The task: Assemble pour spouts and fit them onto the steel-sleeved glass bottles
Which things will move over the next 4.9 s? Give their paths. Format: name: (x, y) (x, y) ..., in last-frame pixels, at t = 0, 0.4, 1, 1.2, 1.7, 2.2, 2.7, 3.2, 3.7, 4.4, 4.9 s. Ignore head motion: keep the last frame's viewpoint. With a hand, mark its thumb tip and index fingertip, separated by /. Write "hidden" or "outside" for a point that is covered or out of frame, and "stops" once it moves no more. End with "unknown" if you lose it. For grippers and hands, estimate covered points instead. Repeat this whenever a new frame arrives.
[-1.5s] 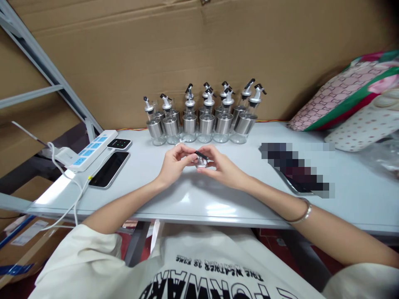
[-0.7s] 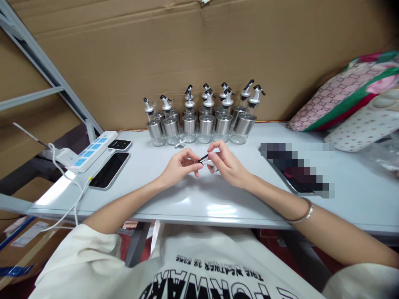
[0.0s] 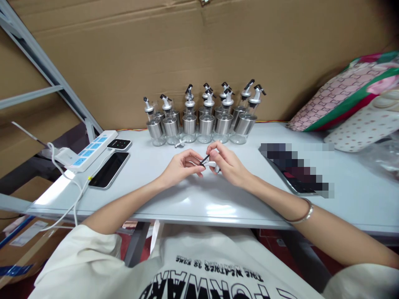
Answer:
silver pour spout with black base: (213, 165) (213, 166) (212, 166) (212, 167) (213, 168) (213, 170) (214, 170) (216, 167) (220, 161) (215, 168) (215, 169)
black spout lever: (205, 159) (205, 159) (205, 161) (205, 162) (206, 163) (206, 165) (207, 168) (207, 166) (205, 159) stops
left hand: (208, 170)/(201, 162) (206, 170)/(199, 164) (207, 169)/(202, 167) (207, 171)/(202, 169) (207, 173)/(199, 170) (207, 171)/(196, 171) (209, 174)/(199, 174) (209, 171)/(198, 171) (205, 165)/(196, 166) (208, 172)/(199, 169) (207, 171)/(200, 168)
right hand: (210, 150)/(209, 156) (213, 147)/(208, 157) (208, 153)/(205, 158) (209, 154)/(206, 160) (211, 155)/(208, 162) (213, 159)/(208, 164) (217, 155)/(212, 168) (217, 150)/(209, 156) (223, 140)/(217, 150) (214, 148)/(208, 158) (213, 148)/(206, 160)

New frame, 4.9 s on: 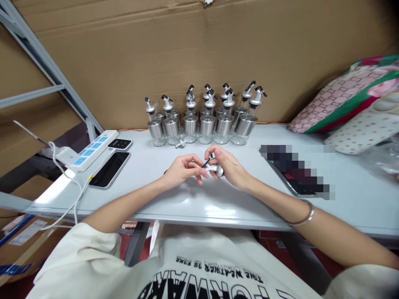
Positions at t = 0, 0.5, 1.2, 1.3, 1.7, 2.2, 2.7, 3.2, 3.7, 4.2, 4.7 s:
black spout lever: (208, 161) (208, 161) (208, 161) (208, 161) (207, 162) (207, 162) (207, 163) (209, 166) (210, 168) stops
left hand: (208, 172)/(200, 168) (208, 165)/(208, 178) (208, 166)/(202, 178) (208, 167)/(201, 179) (208, 167)/(202, 179) (208, 167)/(201, 179) (208, 167)/(201, 179) (208, 171)/(200, 181) (209, 172)/(202, 183) (207, 172)/(202, 182) (208, 173)/(200, 180)
right hand: (214, 148)/(207, 161) (215, 148)/(206, 155) (214, 149)/(208, 160) (214, 150)/(208, 160) (212, 151)/(208, 163) (209, 153)/(213, 164) (209, 155)/(212, 165) (209, 155)/(211, 166) (209, 155)/(215, 167) (206, 159)/(212, 169) (204, 161)/(214, 169)

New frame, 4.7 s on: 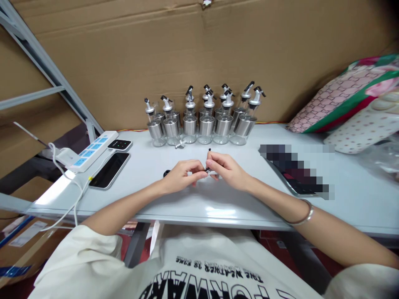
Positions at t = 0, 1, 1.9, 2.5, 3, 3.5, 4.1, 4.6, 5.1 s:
silver pour spout with black base: (213, 173) (213, 169) (213, 165) (216, 158) (222, 150) (234, 139) (235, 128) (208, 116) (207, 127)
black spout lever: (208, 170) (205, 166) (205, 161) (211, 156) (218, 146) (231, 135) hidden hidden hidden
steel-sleeved glass bottle: (176, 120) (176, 120) (176, 120) (174, 116) (173, 114) (170, 56) (200, 157) (202, 164) (204, 165)
left hand: (208, 174)/(200, 180) (209, 176)/(199, 173) (208, 171)/(194, 172) (175, 118)/(174, 119) (179, 108)/(178, 105) (170, 8)/(164, 3) (208, 136)/(201, 129) (217, 149)/(199, 136) (217, 152)/(212, 155)
right hand: (204, 161)/(214, 169) (208, 151)/(212, 161) (213, 144)/(203, 160) (201, 163)/(199, 159) (207, 152)/(206, 152) (221, 142)/(217, 137) (223, 125)/(231, 125) (201, 106)/(210, 106) (212, 100)/(204, 130)

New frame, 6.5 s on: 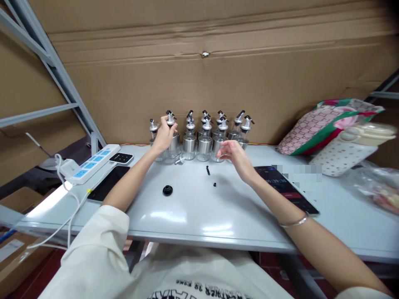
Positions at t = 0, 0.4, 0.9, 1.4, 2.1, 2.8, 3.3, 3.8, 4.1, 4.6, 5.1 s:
silver pour spout body: (179, 161) (179, 161) (179, 161) (179, 161) (198, 176) (198, 187) (204, 171) (204, 171) (205, 172) (201, 176) (201, 181)
round black stopper: (167, 190) (167, 190) (167, 190) (167, 190) hidden hidden (166, 188) (177, 182) (185, 177) hidden hidden
left hand: (176, 123)/(171, 120) (177, 127)/(171, 124) (171, 141)/(165, 128) (178, 164)/(177, 161) (197, 178)/(189, 179) (197, 181)/(192, 180) (177, 176)/(173, 173) (188, 169)/(187, 167) (193, 176)/(192, 170) (202, 190)/(203, 180) (202, 192)/(204, 183)
right hand: (229, 142)/(221, 147) (230, 143)/(223, 144) (229, 144)/(223, 144) (224, 148)/(219, 149) (204, 173)/(200, 171) (204, 187)/(202, 188) (211, 174)/(208, 174) (212, 175)/(211, 174) (211, 177)/(214, 177) (207, 186)/(207, 183) (217, 184)/(213, 186)

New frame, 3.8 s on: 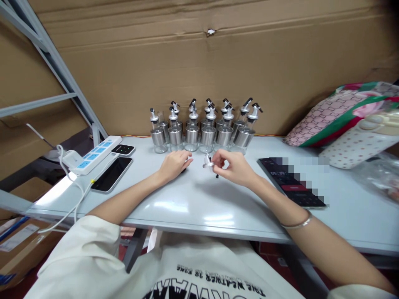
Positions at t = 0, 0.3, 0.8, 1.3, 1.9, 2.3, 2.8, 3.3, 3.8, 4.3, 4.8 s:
silver pour spout body: (208, 162) (208, 163) (204, 168) (204, 172) (205, 168) (204, 168) (204, 167) (205, 171) (206, 174) (209, 172) (212, 158)
round black stopper: (180, 173) (187, 169) hidden hidden hidden hidden hidden (188, 167) (188, 167) (187, 168) (186, 170)
small black spout cap: (217, 176) (217, 176) (217, 176) (216, 175) (209, 159) (208, 159) (208, 161) hidden hidden hidden (220, 161)
left hand: (191, 160)/(190, 158) (196, 167)/(195, 162) (205, 181)/(206, 171) (205, 184)/(207, 175) (204, 180)/(206, 170) (203, 180)/(206, 170) (202, 180)/(206, 170) (202, 183)/(207, 172) (203, 187)/(208, 178) (202, 185)/(205, 169) (181, 167)/(183, 168)
right hand: (216, 167)/(215, 166) (214, 168)/(218, 168) (210, 177)/(211, 175) (221, 175)/(216, 178) (210, 160)/(208, 159) (210, 161)/(207, 161) (210, 160)/(203, 161) (209, 162)/(201, 163) (210, 167)/(204, 167) (208, 161)/(211, 166) (211, 154)/(216, 158)

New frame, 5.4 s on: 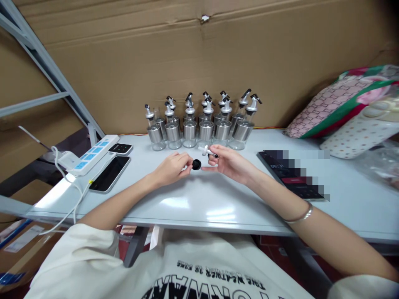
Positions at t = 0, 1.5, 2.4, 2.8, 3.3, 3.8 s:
silver pour spout body: (208, 151) (203, 159) (198, 161) (199, 160) (196, 161) (200, 165)
small black spout cap: (216, 155) hidden hidden hidden hidden (209, 168)
left hand: (190, 166)/(190, 168) (199, 162)/(192, 160) (192, 156)/(194, 160) (194, 157)/(196, 158) (193, 160)/(193, 160) (199, 164)/(191, 164)
right hand: (209, 148)/(212, 151) (205, 160)/(202, 157) (202, 165)/(203, 163) (201, 165)/(202, 162) (198, 167)/(200, 163) (201, 160)/(200, 158)

